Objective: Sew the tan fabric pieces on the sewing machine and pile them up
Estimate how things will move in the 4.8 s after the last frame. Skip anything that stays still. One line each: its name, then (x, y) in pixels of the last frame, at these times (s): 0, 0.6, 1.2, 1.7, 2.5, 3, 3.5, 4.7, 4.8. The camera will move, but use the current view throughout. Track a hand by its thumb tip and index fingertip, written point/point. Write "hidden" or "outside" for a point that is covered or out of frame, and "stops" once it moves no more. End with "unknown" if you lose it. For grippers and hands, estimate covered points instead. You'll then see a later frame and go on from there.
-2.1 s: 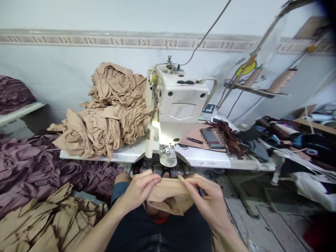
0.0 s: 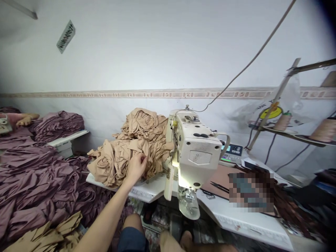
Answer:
tan fabric piece: (140, 151) (157, 213) outside outside (183, 248) (187, 238) (189, 238) outside outside
left hand: (146, 158)/(146, 161) (155, 219)/(154, 230) outside outside (179, 221)/(184, 232) (182, 197)/(176, 199) (182, 190)/(176, 195) outside outside

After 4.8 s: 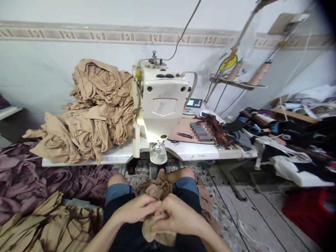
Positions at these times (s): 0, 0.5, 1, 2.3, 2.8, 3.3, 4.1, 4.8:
tan fabric piece: (158, 224) (156, 196) (159, 184) hidden (154, 190) hidden hidden hidden
tan fabric piece: hidden hidden hidden hidden (80, 132) (154, 200) (158, 202) (157, 191)
left hand: (161, 205)/(152, 217) (151, 185)/(156, 183) (150, 164)/(150, 173) (118, 150)/(119, 150) (89, 136)/(91, 138) (149, 187)/(153, 183) (156, 193)/(158, 185) (150, 175)/(154, 177)
right hand: (153, 226)/(164, 231) (164, 183)/(166, 190) (168, 163)/(169, 169) unknown

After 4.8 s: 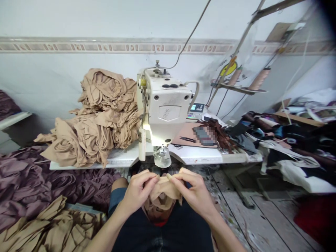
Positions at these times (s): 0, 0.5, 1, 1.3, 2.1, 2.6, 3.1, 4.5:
tan fabric piece: (163, 195) (165, 193) (163, 188) (165, 183) (153, 183) (157, 207) (169, 216) (163, 181)
left hand: (156, 178)/(159, 180) (154, 176)/(158, 180) (157, 156)/(152, 158) (160, 151)/(154, 152) (141, 168)/(139, 176) (150, 188)/(149, 192) (163, 203)/(161, 208) (155, 154)/(151, 154)
right hand: (172, 177)/(172, 187) (174, 172)/(173, 182) (173, 157)/(176, 167) (174, 153)/(176, 162) (157, 183)/(153, 183) (155, 213)/(168, 224) (172, 202)/(176, 212) (173, 155)/(175, 163)

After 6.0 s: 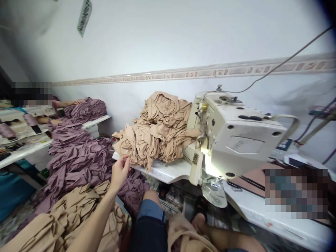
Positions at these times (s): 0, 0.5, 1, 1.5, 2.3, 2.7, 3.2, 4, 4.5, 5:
tan fabric piece: (128, 145) (128, 140) (134, 143) outside outside outside (213, 241) (218, 219) (212, 222) (201, 208)
left hand: (132, 158)/(131, 158) (134, 148)/(132, 148) (134, 141)/(131, 141) (193, 250)/(191, 238) outside (194, 248)/(186, 250) (201, 214)/(206, 222) (210, 181)/(200, 180) (205, 179)/(198, 184) (184, 180)/(179, 185)

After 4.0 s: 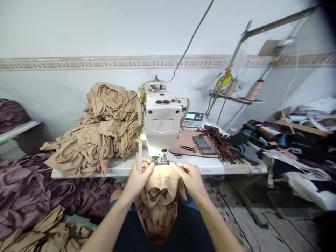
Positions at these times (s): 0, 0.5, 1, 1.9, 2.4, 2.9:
tan fabric piece: (162, 190) (159, 195) (152, 188) (166, 238) (160, 213) (161, 198)
left hand: (156, 163)/(150, 165) (152, 162)/(149, 169) (136, 170)/(135, 177) (163, 225)/(159, 230) (152, 196)/(157, 198) (153, 174)/(152, 183)
right hand: (173, 164)/(175, 173) (174, 170)/(174, 179) (155, 197)/(154, 198) (166, 228)/(174, 238) (170, 198)/(172, 211) (171, 173)/(173, 181)

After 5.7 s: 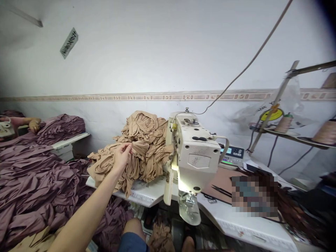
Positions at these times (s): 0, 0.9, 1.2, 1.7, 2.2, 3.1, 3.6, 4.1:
tan fabric piece: (138, 148) (156, 241) outside outside outside outside outside outside
left hand: (133, 143)/(132, 146) (137, 215)/(136, 223) (134, 209)/(132, 212) outside outside outside outside outside

